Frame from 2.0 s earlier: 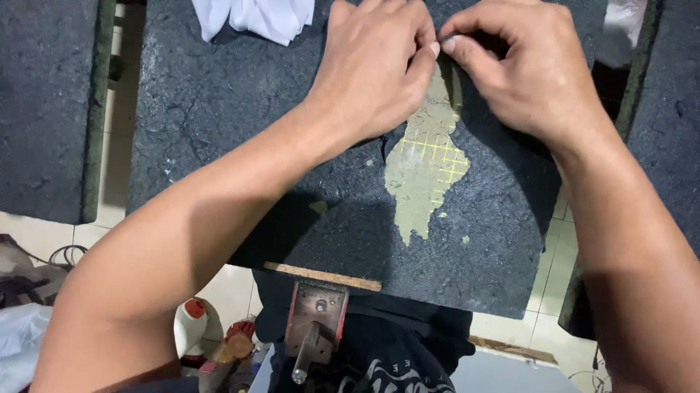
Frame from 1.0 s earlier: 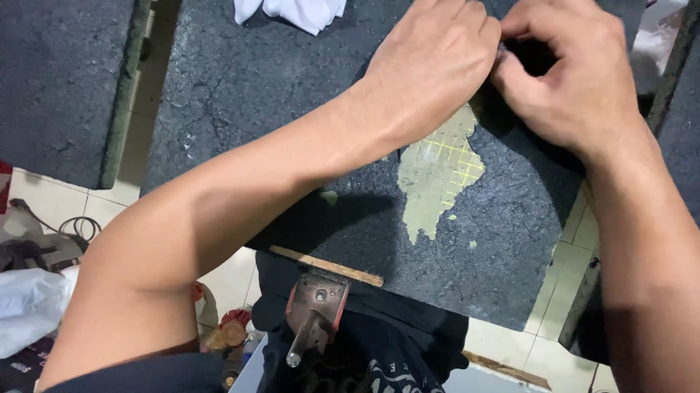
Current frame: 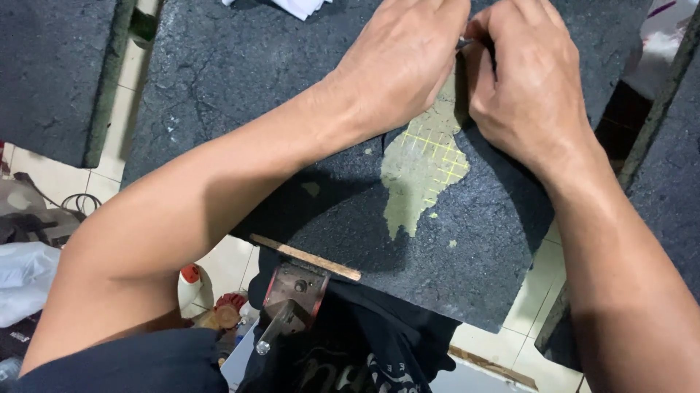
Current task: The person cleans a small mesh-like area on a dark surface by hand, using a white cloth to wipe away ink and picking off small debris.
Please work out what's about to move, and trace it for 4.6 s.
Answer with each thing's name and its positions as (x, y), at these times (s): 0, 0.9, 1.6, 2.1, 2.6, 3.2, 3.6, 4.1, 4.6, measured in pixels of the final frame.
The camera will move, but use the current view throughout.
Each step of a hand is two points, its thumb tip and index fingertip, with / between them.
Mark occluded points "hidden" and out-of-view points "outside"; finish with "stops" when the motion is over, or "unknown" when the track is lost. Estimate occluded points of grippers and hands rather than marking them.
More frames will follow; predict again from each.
dark peeled coating flake: (463, 43) (460, 26) (456, 62) (439, 84) (431, 84) (426, 89) (428, 82) (428, 84) (441, 62)
left hand: (444, 43)/(459, 24) (445, 35)/(438, 39) (442, 49)/(405, 47) (424, 41)/(395, 42) (419, 44)/(390, 35) (414, 45)/(382, 42) (417, 37)/(381, 42) (417, 39)/(381, 38) unknown
right hand: (483, 46)/(482, 47) (484, 10)/(474, 9) (496, 26)/(492, 28) (445, 75)/(449, 69) (432, 79)/(442, 75) (443, 88)/(435, 78) (437, 80)/(437, 70) (442, 85)/(435, 73) (499, 57)/(455, 53)

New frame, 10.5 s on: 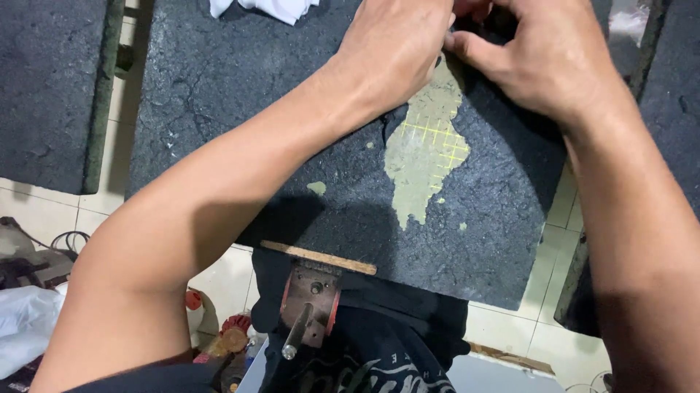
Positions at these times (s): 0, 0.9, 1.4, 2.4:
dark peeled coating flake: (447, 39) outside (456, 6) hidden
right hand: (456, 39)/(459, 14) outside (445, 21)/(456, 4) outside

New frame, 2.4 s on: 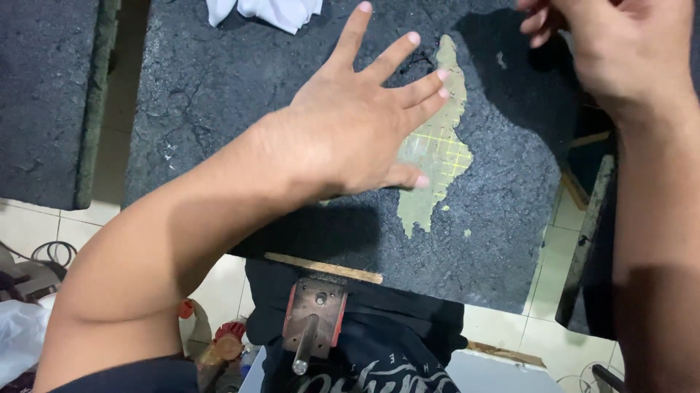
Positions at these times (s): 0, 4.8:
right hand: outside (522, 6)/(517, 44)

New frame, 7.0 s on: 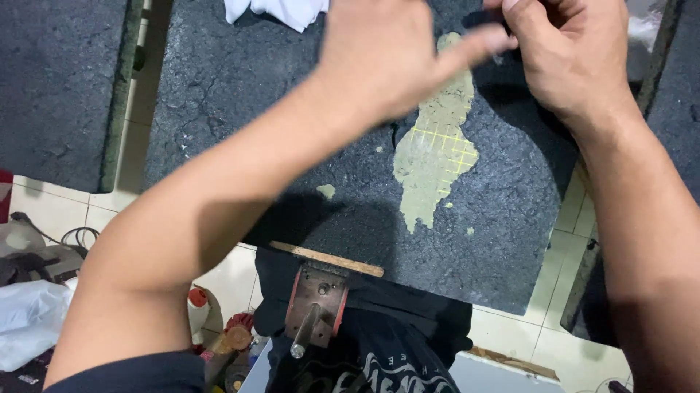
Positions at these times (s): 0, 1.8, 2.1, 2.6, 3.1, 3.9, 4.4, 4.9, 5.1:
right hand: outside/(498, 11) outside/(536, 30) (537, 2)/(530, 33) unknown

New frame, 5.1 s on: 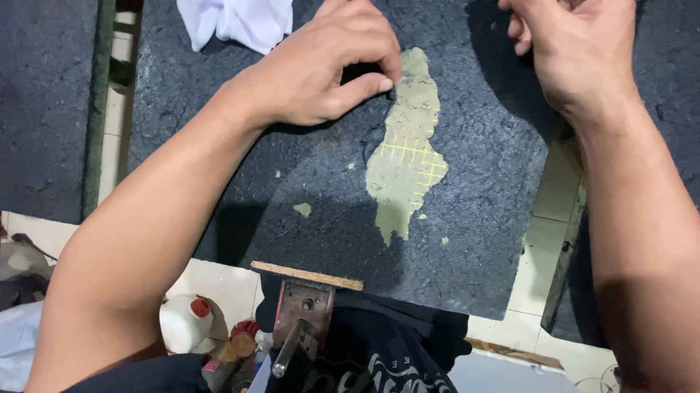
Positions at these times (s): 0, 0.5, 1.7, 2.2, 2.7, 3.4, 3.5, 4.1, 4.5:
left hand: (390, 82)/(389, 85) (387, 85)/(384, 87) (389, 80)/(397, 81) (383, 86)/(388, 84) (380, 89)/(382, 85) (379, 61)/(391, 43) (392, 69)/(405, 47) (386, 86)/(384, 76) (384, 78)/(401, 49)
right hand: outside/(510, 9) outside/(510, 8) outside outside/(508, 1) outside/(509, 6) outside outside outside outside/(485, 3)

